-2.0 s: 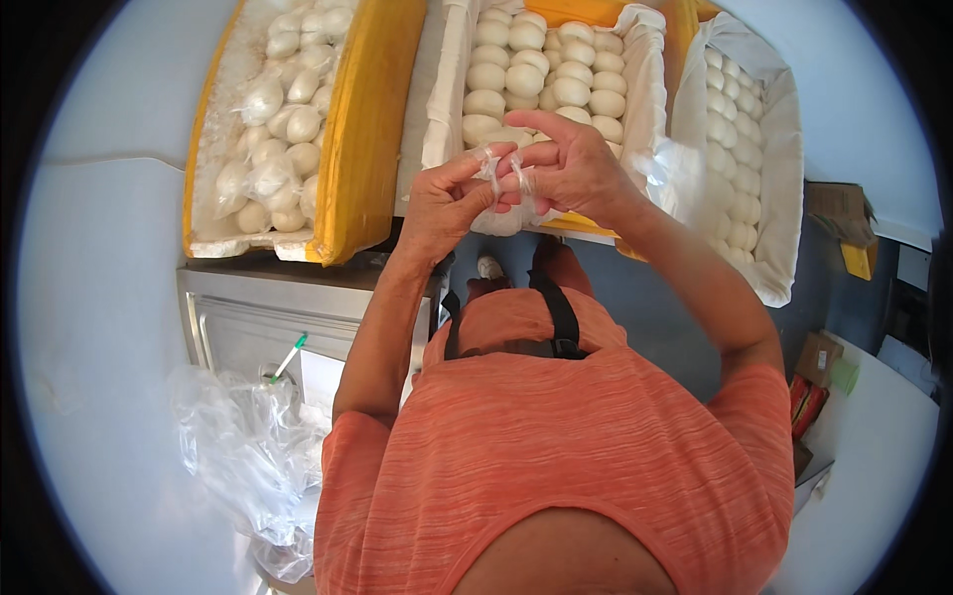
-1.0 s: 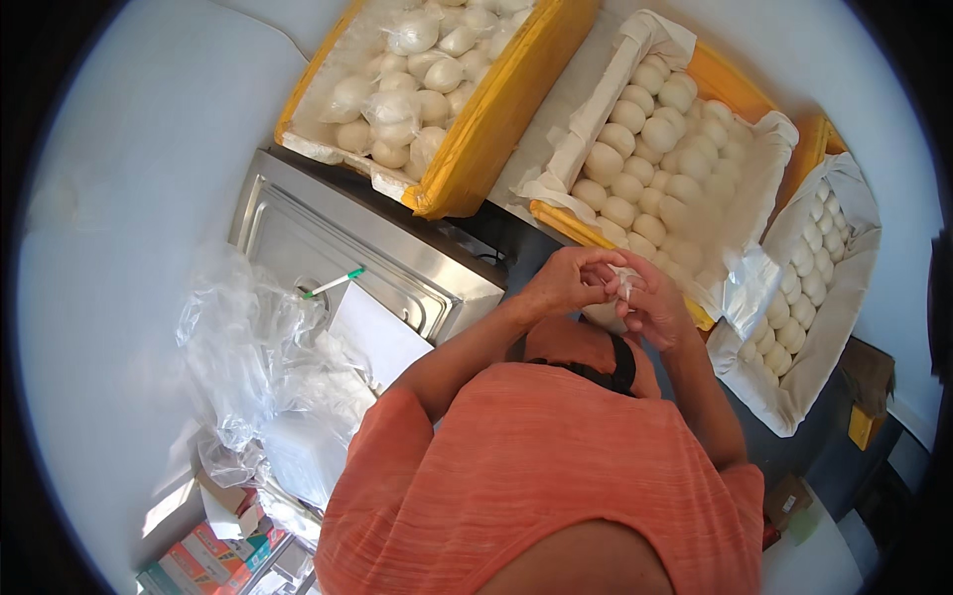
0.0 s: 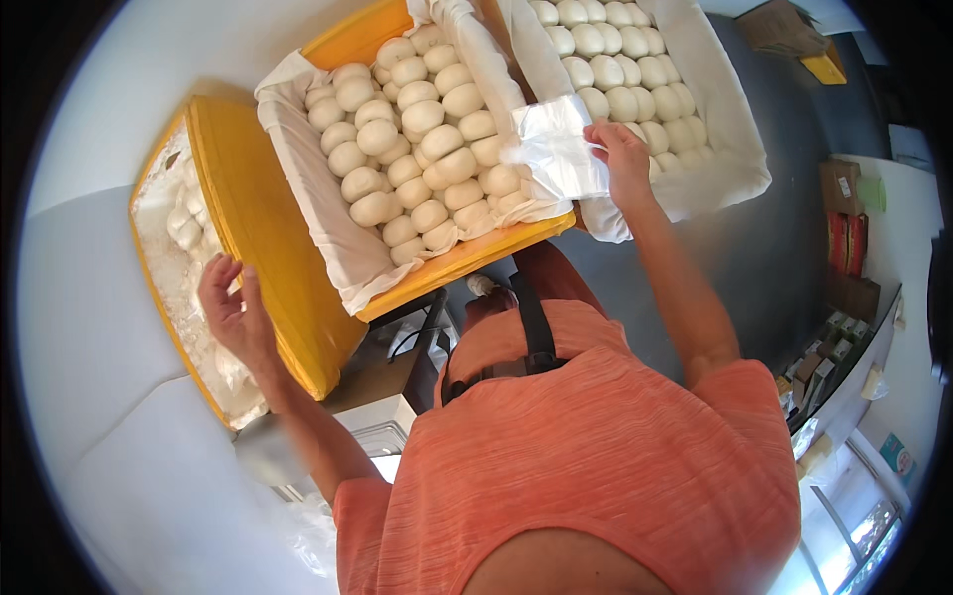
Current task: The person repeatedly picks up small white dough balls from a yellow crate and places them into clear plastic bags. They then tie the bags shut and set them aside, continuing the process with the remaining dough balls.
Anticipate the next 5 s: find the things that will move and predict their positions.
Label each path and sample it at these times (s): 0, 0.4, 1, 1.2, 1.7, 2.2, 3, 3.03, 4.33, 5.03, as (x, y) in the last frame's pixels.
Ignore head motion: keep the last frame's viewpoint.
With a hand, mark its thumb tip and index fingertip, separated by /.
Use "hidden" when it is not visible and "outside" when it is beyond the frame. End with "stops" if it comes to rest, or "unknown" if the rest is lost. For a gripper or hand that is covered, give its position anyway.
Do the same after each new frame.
clear plastic bag: (560, 146) (567, 146) (499, 157) (415, 184) (380, 275) (408, 271) (421, 290) (421, 288) (411, 265) (398, 265)
pair of white dough balls: hidden hidden hidden hidden hidden hidden (512, 181) (512, 181) (432, 303) (398, 265)
left hand: (246, 270)/(223, 257) (458, 173)/(451, 157) (474, 153)/(470, 146) (370, 183)/(366, 176) (336, 301)/(324, 298) (379, 318)/(375, 317) (389, 309)/(380, 304) (389, 309)/(379, 304) (388, 281)/(386, 285) (350, 283)/(345, 268)
right hand: (595, 124)/(582, 133) (601, 141)/(616, 132) (534, 155)/(529, 132) (518, 166)/(515, 145) (405, 273)/(409, 266) (440, 211)/(449, 211) (505, 208)/(500, 199) (507, 210)/(502, 200) (444, 272)/(422, 270) (475, 250)/(471, 241)

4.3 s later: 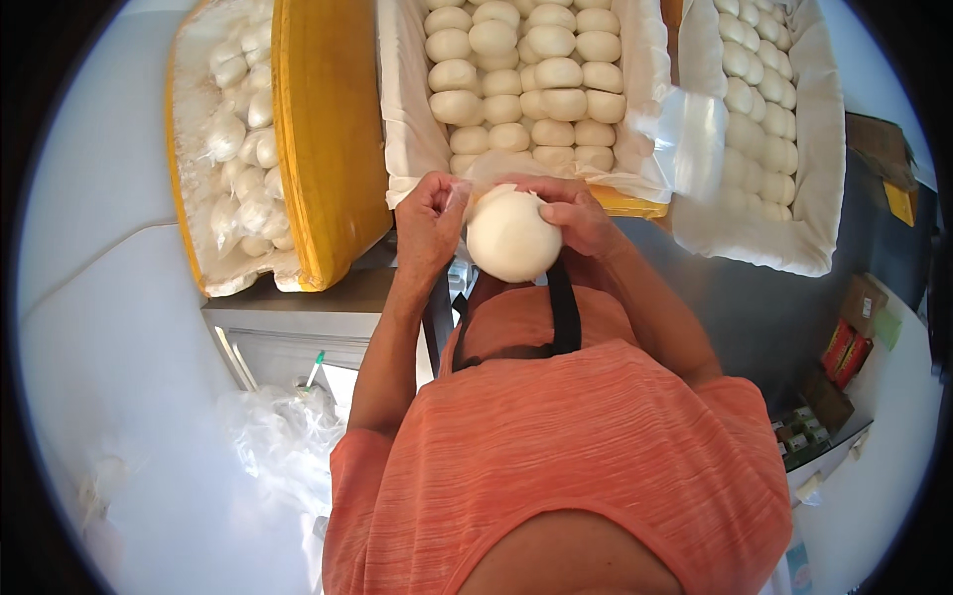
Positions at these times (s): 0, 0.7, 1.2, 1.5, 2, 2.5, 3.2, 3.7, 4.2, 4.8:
clear plastic bag: (499, 181) (496, 176) (453, 233) (473, 239) (483, 240) (470, 255) (197, 251) hidden hidden hidden
pair of white dough balls: (514, 234) (496, 176) (456, 229) (475, 234) (486, 235) (471, 258) (202, 251) hidden hidden hidden
clear plastic bag: hidden hidden hidden hidden hidden hidden (689, 130) (683, 141) (698, 139) (628, 126)
left hand: (465, 188)/(460, 192) (432, 173)/(431, 154) (446, 196)/(407, 109) (474, 210)/(433, 120) (461, 209)/(446, 142) (453, 241)/(434, 164) (161, 229)/(134, 226) (554, 118)/(558, 75) (685, 161)/(679, 144) (585, 98)/(584, 99)
right hand: (545, 205)/(514, 192) (583, 197)/(585, 187) (436, 202)/(445, 130) (454, 207)/(467, 132) (489, 200)/(485, 155) (502, 232)/(471, 183) (683, 140)/(683, 131) (719, 153)/(729, 157) (720, 164)/(718, 168) (672, 142)/(686, 121)

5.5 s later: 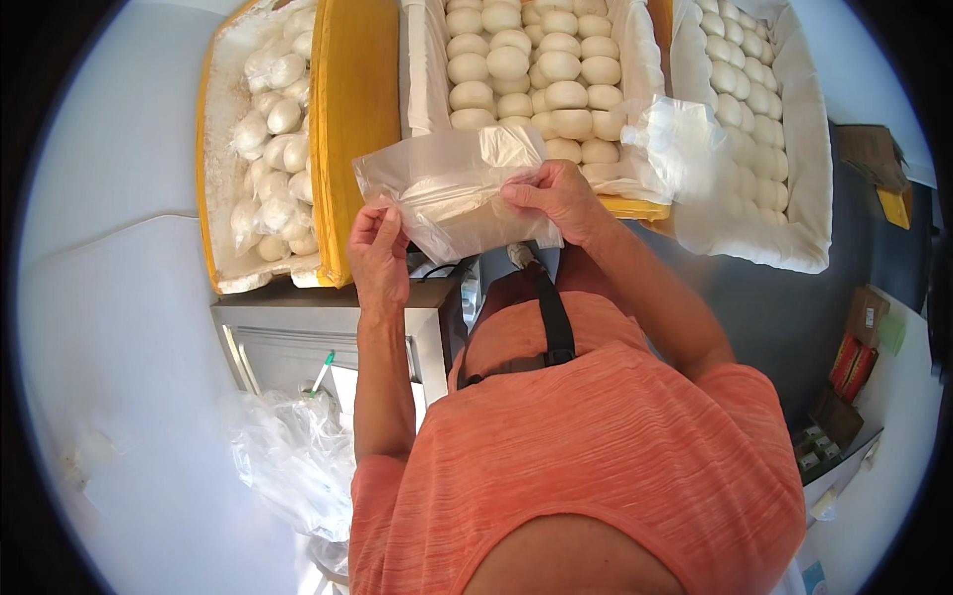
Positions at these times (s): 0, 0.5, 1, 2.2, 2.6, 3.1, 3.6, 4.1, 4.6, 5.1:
clear plastic bag: (454, 190) (496, 228) (526, 180) (510, 166) (509, 159) (525, 167) (508, 178) (492, 182) (497, 215) (508, 172)
pair of white dough balls: (569, 110) (569, 110) (569, 110) (562, 83) (526, 179) (527, 167) (500, 179) (482, 183) (500, 218) (506, 166)
left hand: (390, 207)/(386, 200) (474, 212)/(470, 217) (513, 164)/(507, 146) (467, 166)/(465, 171) (502, 172)/(496, 191) (503, 180)/(497, 177) (445, 165)/(449, 158) (452, 185)/(452, 150) (497, 179)/(471, 113) (477, 180)/(475, 138)
right hand: (504, 189)/(501, 191) (512, 214)/(531, 215) (523, 173)/(539, 172) (574, 73)/(561, 74) (526, 184)/(516, 164) (532, 169)/(557, 160) (572, 179)/(568, 175) (546, 171)/(545, 165) (483, 181)/(476, 134) (549, 166)/(525, 147)

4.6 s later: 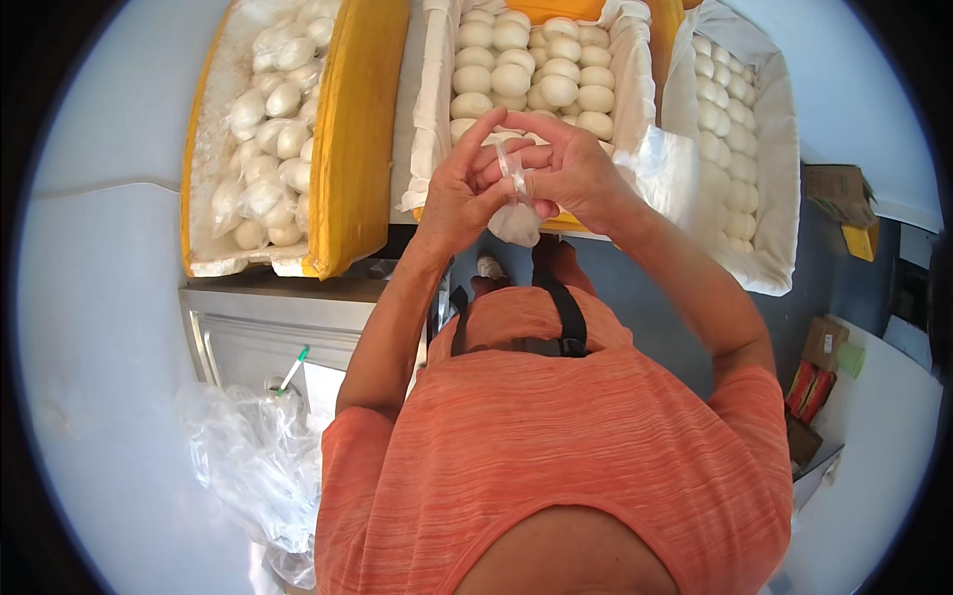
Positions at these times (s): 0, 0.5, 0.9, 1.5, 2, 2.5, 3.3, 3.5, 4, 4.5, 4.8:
clear plastic bag: (514, 213) (520, 177) (521, 248) (290, 128) hidden hidden hidden hidden hidden hidden hidden
pair of white dough balls: (514, 217) (519, 172) (523, 253) (298, 130) hidden hidden hidden hidden hidden hidden hidden
clear plastic bag: hidden hidden hidden (745, 133) (652, 181) (619, 151) (489, 177) (483, 203) (483, 255) (486, 226) (501, 183)
left hand: (517, 180)/(499, 116) (494, 179)/(491, 141) (519, 235)/(508, 182) (245, 75)/(228, 70) (556, 126)/(558, 93) (599, 150)/(597, 147) (463, 195)/(461, 189) (450, 219)/(441, 208) (468, 199)/(469, 198) (477, 164)/(475, 162) (465, 143)/(451, 136)
right hand: (511, 178)/(502, 136) (559, 175)/(536, 157) (528, 227)/(509, 200) (742, 370)/(702, 333) (679, 208)/(686, 207) (651, 165)/(647, 157) (533, 173)/(524, 171) (500, 209)/(503, 202) (506, 243)/(505, 213) (523, 211)/(504, 199) (518, 177)/(524, 177)

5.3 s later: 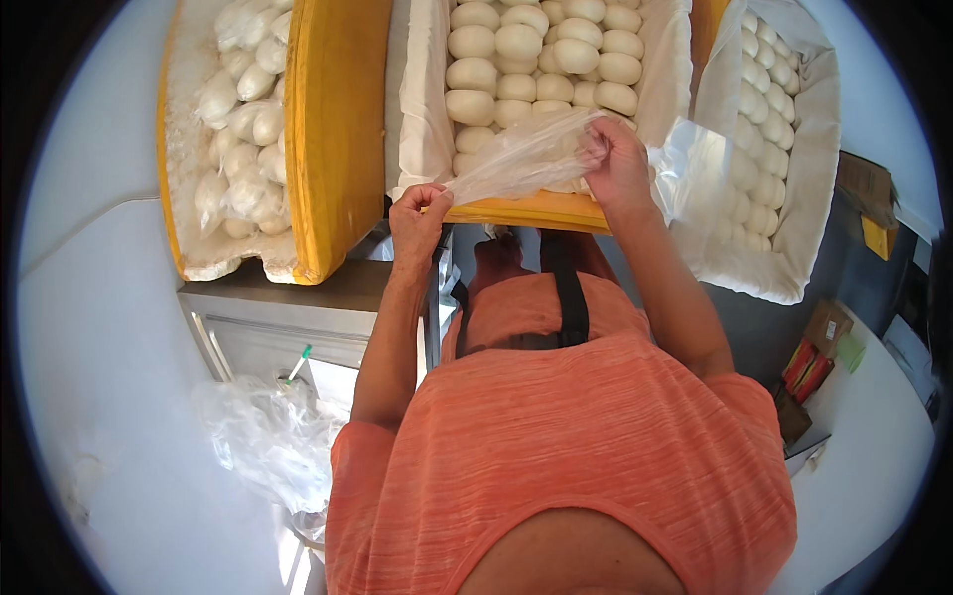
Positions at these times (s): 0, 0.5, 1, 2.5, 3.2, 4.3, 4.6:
clear plastic bag: (524, 158) (505, 208) (481, 216) (493, 200) (458, 195) (493, 187) (499, 201)
pair of white dough balls: (471, 91) (471, 91) (472, 101) (496, 199) (455, 207) (480, 202) (489, 211)
left hand: (451, 192)/(445, 191) (447, 190)/(442, 178) (441, 236)/(434, 227) (540, 248)/(538, 253) (414, 197)/(426, 207) (396, 196)/(404, 206) (428, 197)/(429, 206)
right hand: (590, 119)/(602, 124) (529, 171)/(535, 163) (465, 134)/(453, 96) (493, 197)/(515, 166) (462, 186)/(469, 162) (565, 162)/(565, 161) (566, 193)/(570, 182)

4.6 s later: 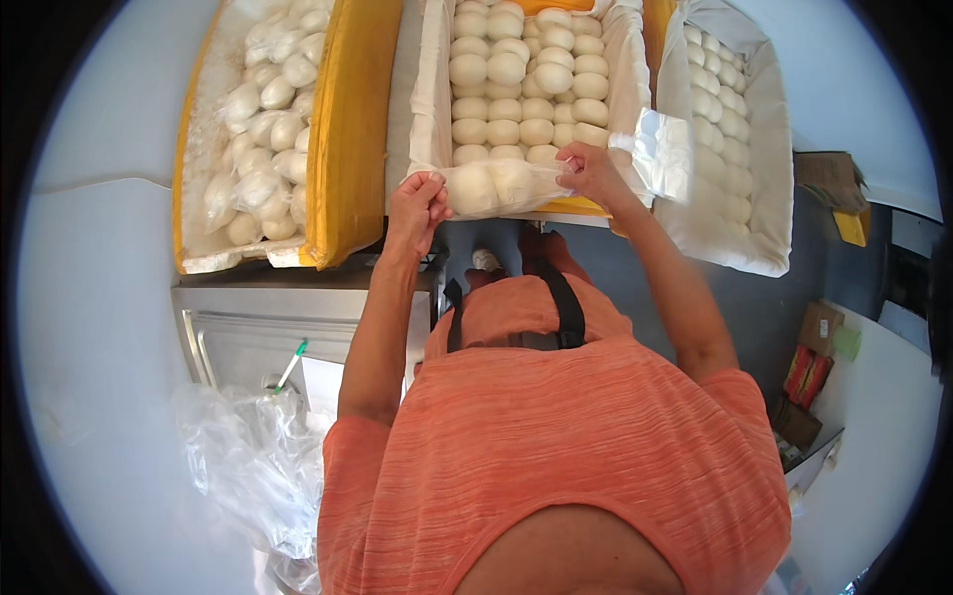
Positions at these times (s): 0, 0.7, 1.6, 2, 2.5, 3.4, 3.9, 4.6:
clear plastic bag: (499, 187) (514, 187) (524, 223) (520, 193) (536, 195) hidden hidden hidden
pair of white dough balls: (491, 187) (502, 188) (524, 226) (520, 196) (535, 200) hidden hidden hidden
clear plastic bag: hidden hidden hidden hidden hidden (652, 162) (663, 156) (671, 138)
left hand: (438, 173)/(438, 181) (450, 170)/(473, 183) (514, 204)/(523, 170) (482, 178)/(486, 193) (534, 189)/(543, 161) (407, 33)/(392, 3) (618, 156)/(619, 143) (667, 143)/(660, 148)
right hand: (558, 174)/(559, 167) (568, 164)/(570, 160) (513, 196)/(503, 159) (556, 180)/(552, 160) (557, 183)/(537, 152) (684, 176)/(677, 178) (693, 172)/(693, 176) (659, 151)/(671, 166)

